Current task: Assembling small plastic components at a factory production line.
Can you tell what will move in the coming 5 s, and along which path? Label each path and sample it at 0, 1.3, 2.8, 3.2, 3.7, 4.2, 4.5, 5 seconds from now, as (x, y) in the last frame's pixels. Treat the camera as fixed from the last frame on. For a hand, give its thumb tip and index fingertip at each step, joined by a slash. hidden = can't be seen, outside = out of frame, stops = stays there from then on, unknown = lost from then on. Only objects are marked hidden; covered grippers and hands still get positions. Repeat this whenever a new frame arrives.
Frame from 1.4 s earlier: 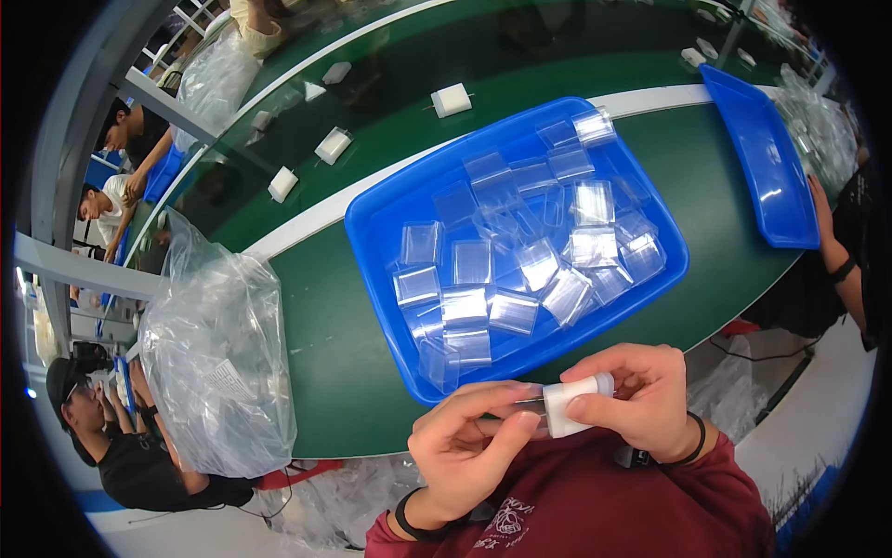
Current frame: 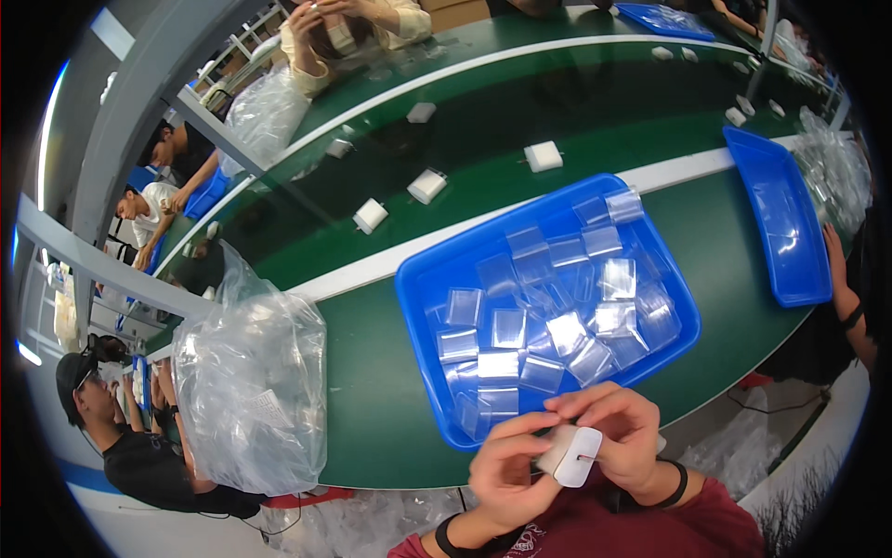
white block with grey cap: (571, 455) (607, 423) (533, 466) (498, 472) (481, 480) (488, 465) (543, 460) (533, 479)
clear plastic sleeve: (556, 451) (612, 422) (537, 463) (502, 470) (488, 478) (493, 462) (544, 456) (536, 475)
left hand: (578, 460)/(542, 441) (593, 455)/(590, 421) (523, 481)/(503, 461) (494, 482)/(467, 466) (490, 493)/(448, 467) (485, 472)/(464, 456) (507, 493)/(481, 460) (529, 494)/(508, 464)
right hand: (579, 458)/(580, 424) (675, 347)/(663, 395) (552, 373)/(561, 438) (532, 393)/(526, 453) (549, 407)/(527, 471) (552, 416)/(521, 405) (587, 375)/(562, 393) (589, 413)/(563, 425)

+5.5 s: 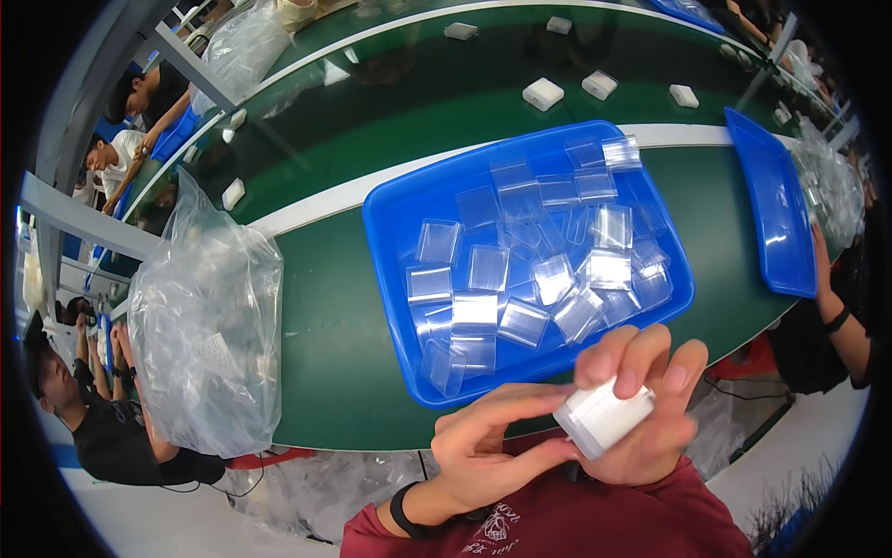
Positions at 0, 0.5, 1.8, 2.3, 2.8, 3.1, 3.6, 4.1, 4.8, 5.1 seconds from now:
white block with grey cap: (604, 414) (599, 421) (453, 203) (405, 120) stops
clear plastic sleeve: (609, 412) (608, 419) (455, 200) (403, 120) stops
white block with grey cap: (542, 93) (542, 93) (542, 93) (613, 142) (699, 225) (657, 357) (627, 410) (639, 421) (632, 411) (584, 395)
clear plastic sleeve: hidden hidden hidden hidden (419, 318) (542, 370) (542, 397) (551, 417) (545, 416) (550, 402)
left hand: (574, 448)/(556, 389) (578, 461)/(556, 399) (447, 238)/(433, 209) (430, 263)/(419, 232) (436, 330)/(421, 300) (522, 382)/(516, 337) (534, 406)/(533, 375) (541, 428)/(530, 400) (560, 456)/(537, 393) (562, 440)/(534, 399)
right hand: (686, 426)/(667, 374) (601, 484)/(659, 415) (633, 217)/(631, 188) (627, 115)/(593, 95) (673, 263)/(684, 212) (605, 389)/(626, 334) (582, 414)/(604, 381) (600, 418)/(607, 383) (603, 481)/(636, 402) (568, 464)/(598, 372)

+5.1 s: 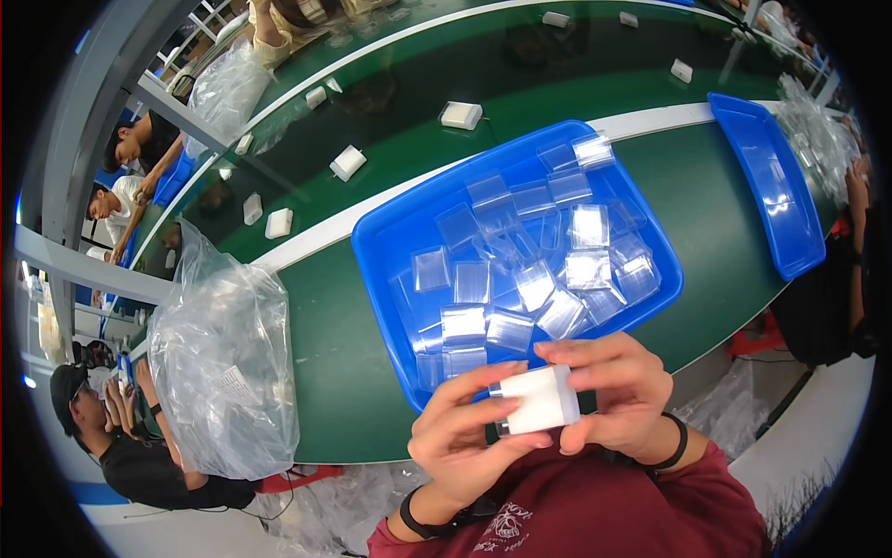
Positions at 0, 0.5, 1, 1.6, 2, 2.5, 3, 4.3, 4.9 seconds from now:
white block with grey cap: (539, 399) (565, 383) (560, 404) (561, 386) (591, 378) (590, 393) (598, 390) (593, 407) (578, 407)
clear plastic sleeve: (530, 402) (563, 394) (558, 416) (564, 392) (597, 381) (600, 386) (602, 391) (598, 405) (586, 406)
left hand: (547, 437)/(513, 401) (570, 438)/(532, 428) (564, 448)/(556, 444) (543, 457)/(503, 402) (561, 405)/(560, 356) (582, 417)/(578, 385) (583, 433)/(578, 398) (546, 441)/(564, 433) (545, 427)/(538, 414)
right hand: (555, 460)/(570, 372) (592, 377)/(563, 338) (583, 398)/(564, 352) (567, 401)/(571, 349) (658, 399)/(612, 368) (724, 367)/(663, 423) (659, 298)/(644, 352) (616, 292)/(633, 358) (591, 316)/(609, 379)

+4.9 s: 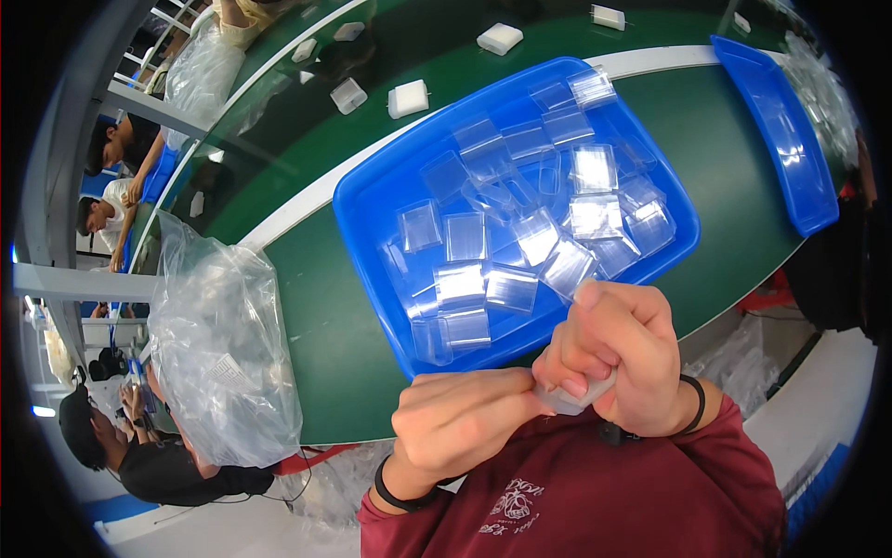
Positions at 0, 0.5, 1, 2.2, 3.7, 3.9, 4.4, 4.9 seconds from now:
white block with grey cap: (576, 392) (571, 387) (577, 352) (582, 388) (371, 81) stops
clear plastic sleeve: (585, 388) (577, 380) (584, 349) (592, 386) (371, 79) stops
white block with grey cap: (408, 98) (408, 98) (408, 98) (408, 98) (559, 10) (623, 171) (598, 314) (585, 378)
clear plastic sleeve: hidden hidden hidden hidden (413, 226) (393, 290) (511, 333) (520, 377)
left hand: (541, 404)/(531, 392) (552, 418)/(543, 403) (564, 378)/(521, 347) (587, 441)/(548, 350) (410, 243)/(396, 226) (408, 300)/(369, 241) (512, 356)/(477, 295) (528, 400)/(499, 351)
right hand: (589, 279)/(613, 354) (545, 272)/(581, 341) (638, 278)/(595, 343) (721, 397)/(678, 347) (576, 45)/(569, 16) (627, 225)/(642, 149) (578, 341)/(598, 277) (570, 401)/(580, 360)

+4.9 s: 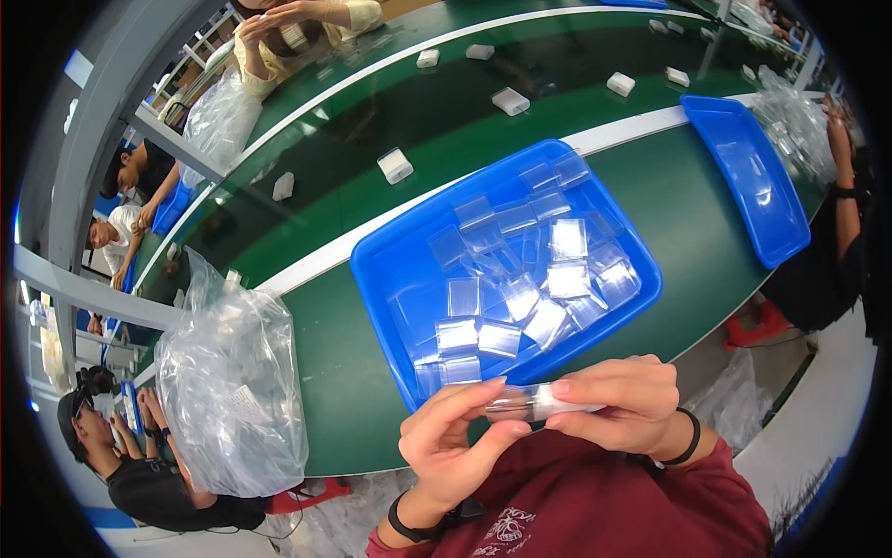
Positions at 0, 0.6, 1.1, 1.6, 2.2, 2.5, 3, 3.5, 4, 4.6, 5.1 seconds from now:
white block with grey cap: (564, 400) (493, 435) (450, 460) (476, 482) (600, 447) (623, 403) (602, 378) (624, 360) (605, 377) (620, 379) (616, 372)
clear plastic sleeve: (511, 403) (436, 429) (395, 443) (457, 497) hidden hidden hidden (631, 361) (617, 377) hidden hidden
left hand: (519, 423)/(494, 382) (466, 437)/(445, 393) (440, 479)/(418, 448) (450, 485)/(466, 429) (559, 430)/(552, 406) (570, 383)/(586, 353) (576, 402)/(583, 363) (583, 416)/(604, 380) (572, 414)/(579, 371) (585, 409)/(588, 375) (581, 414)/(586, 370)
right hand: (553, 421)/(559, 385) (504, 440)/(507, 404) (482, 498)/(509, 447) (479, 471)/(492, 437) (720, 453)/(643, 476) (735, 389)/(673, 429) (733, 401)/(663, 435) (702, 306)/(679, 367) (739, 417)/(661, 437) (738, 403)/(668, 434) (725, 351)/(676, 406)

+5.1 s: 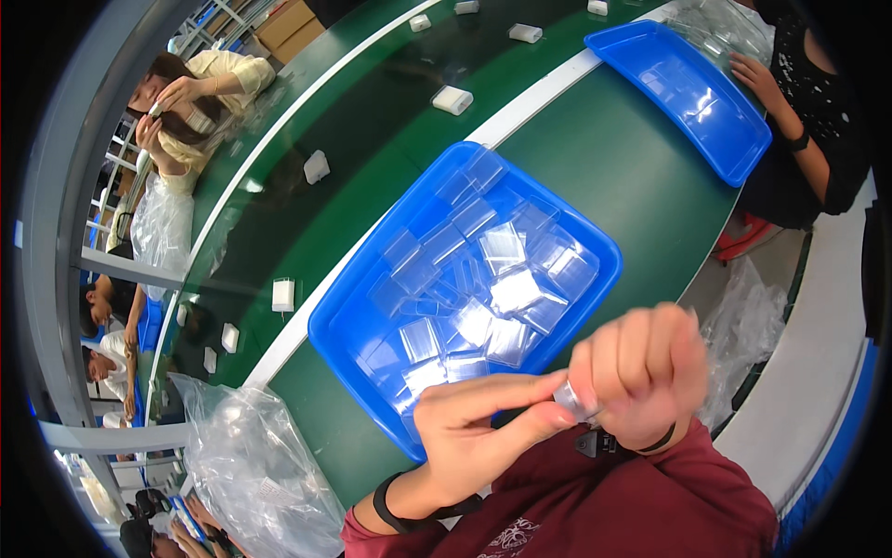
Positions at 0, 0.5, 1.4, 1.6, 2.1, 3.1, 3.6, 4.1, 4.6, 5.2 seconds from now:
white block with grey cap: (576, 400) (582, 394) (582, 354) (593, 363) (584, 366) (306, 244) (315, 219) stops
clear plastic sleeve: hidden (591, 389) (589, 348) (600, 357) (593, 362) (306, 241) (316, 216) stops
white block with grey cap: (230, 338) (230, 338) (230, 338) (230, 338) (230, 338) (303, 308) (347, 291) (533, 359) (554, 363) (532, 359)
clear plastic sleeve: hidden hidden hidden hidden (421, 339) (421, 339) (421, 339) (420, 338) (481, 360) (491, 369)
left hand: (570, 422)/(560, 380) (575, 432)/(535, 388) (594, 410)/(577, 370) (586, 414)/(539, 348) (586, 422)/(550, 345) (306, 246)/(278, 245) (371, 287)/(356, 252) (420, 342)/(401, 323) (479, 375)/(447, 326) (499, 388)/(463, 345)
right hand: (709, 327)/(668, 391) (635, 274)/(640, 354) (627, 243)/(591, 263) (652, 236)/(629, 269) (707, 344)/(668, 322) (546, 382)/(538, 347) (505, 390)/(521, 339) (564, 348)/(571, 300) (555, 375)/(566, 326) (543, 374)/(552, 344)

